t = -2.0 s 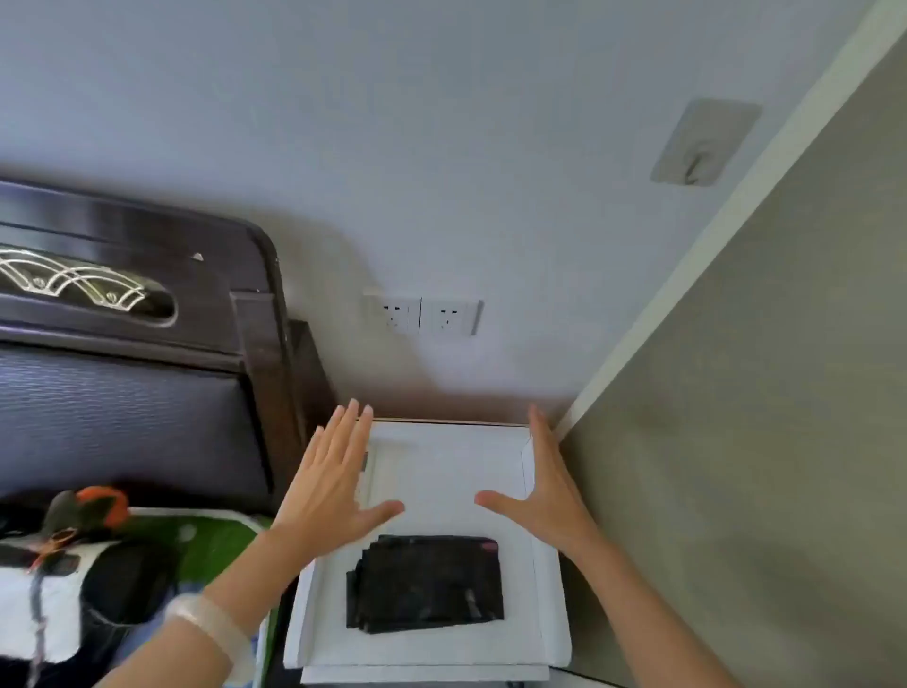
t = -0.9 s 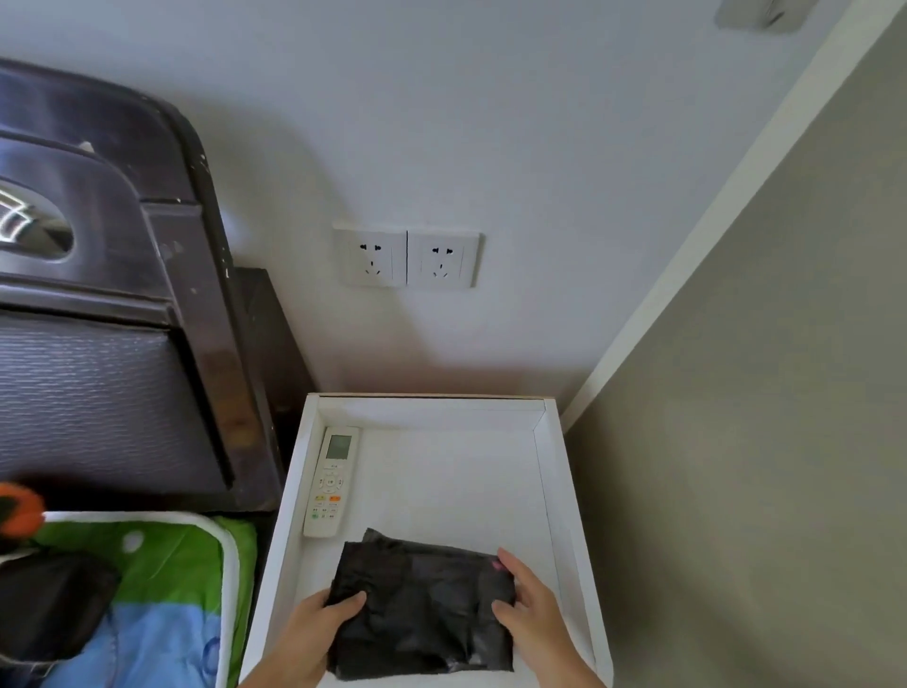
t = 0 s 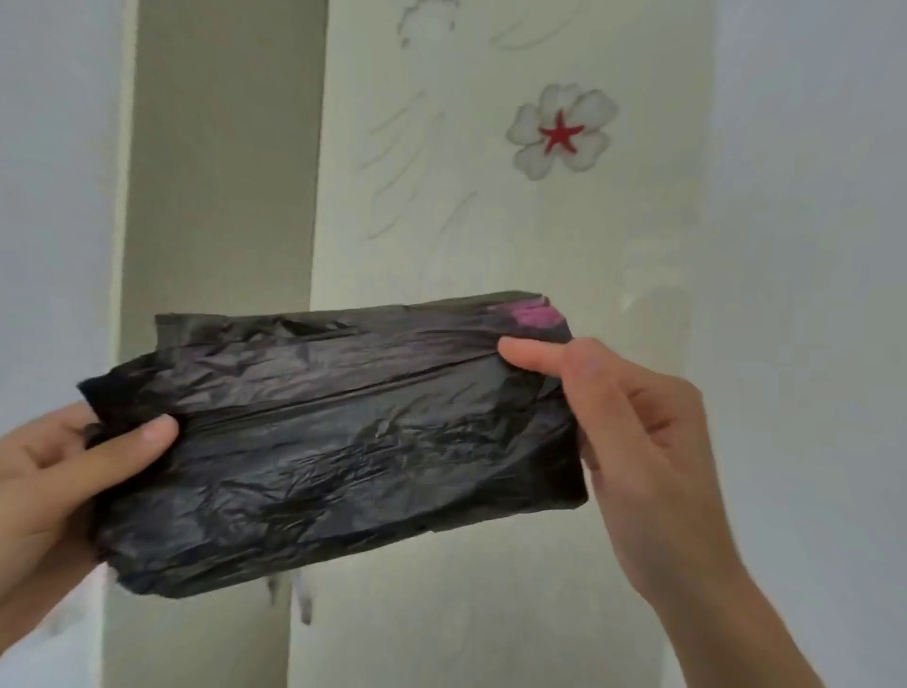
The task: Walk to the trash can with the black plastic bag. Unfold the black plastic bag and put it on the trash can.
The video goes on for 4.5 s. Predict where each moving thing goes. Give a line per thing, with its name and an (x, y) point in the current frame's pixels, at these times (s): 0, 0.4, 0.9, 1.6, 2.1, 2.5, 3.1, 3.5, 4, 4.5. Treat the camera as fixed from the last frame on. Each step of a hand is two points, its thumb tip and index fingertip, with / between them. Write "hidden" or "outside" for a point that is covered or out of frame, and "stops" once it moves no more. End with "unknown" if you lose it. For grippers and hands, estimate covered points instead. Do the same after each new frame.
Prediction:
black plastic bag: (340, 443) outside hidden hidden hidden outside outside hidden hidden hidden
left hand: (120, 469)/(163, 499) outside outside outside outside outside outside unknown

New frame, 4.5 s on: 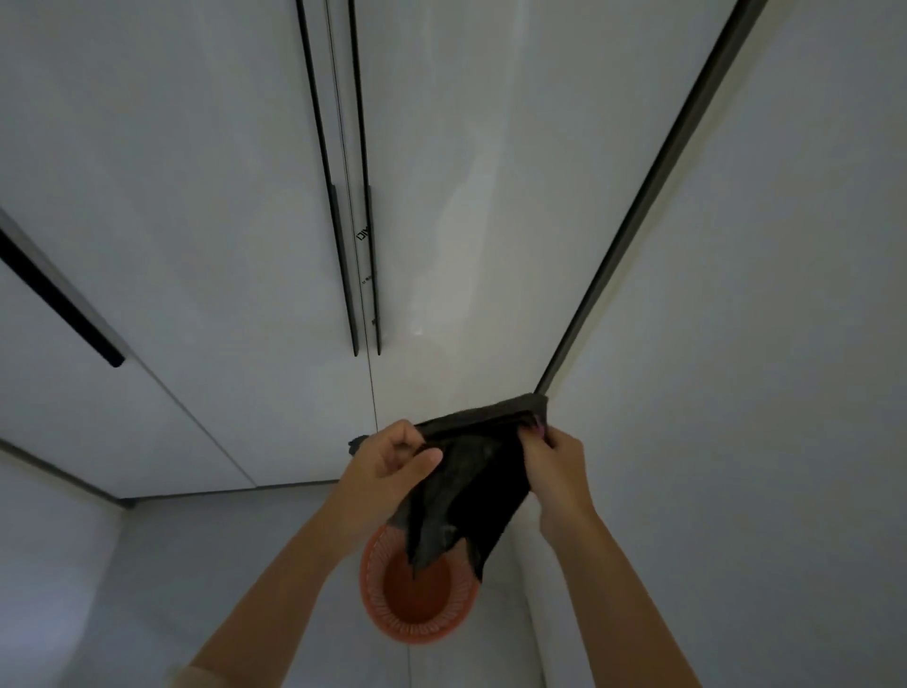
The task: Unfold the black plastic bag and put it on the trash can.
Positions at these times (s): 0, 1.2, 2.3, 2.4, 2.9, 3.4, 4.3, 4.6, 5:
black plastic bag: (465, 479) (462, 465) (472, 423) (475, 544) (445, 594) (396, 580) (424, 554) (415, 552) (419, 574)
left hand: (436, 449)/(424, 465) (332, 480)/(336, 477) (324, 480)/(337, 449) (347, 562)/(354, 527) (363, 594)/(382, 588) (350, 586)/(346, 583) (370, 533)/(373, 535) (362, 516)/(361, 527) (364, 568)/(357, 581)
right hand: (510, 428)/(499, 440) (584, 428)/(574, 424) (561, 530)/(556, 526) (546, 631)/(540, 621) (505, 563)/(509, 545) (435, 546)/(427, 548) (471, 525)/(471, 529) (467, 504)/(463, 515) (489, 549)/(497, 552)

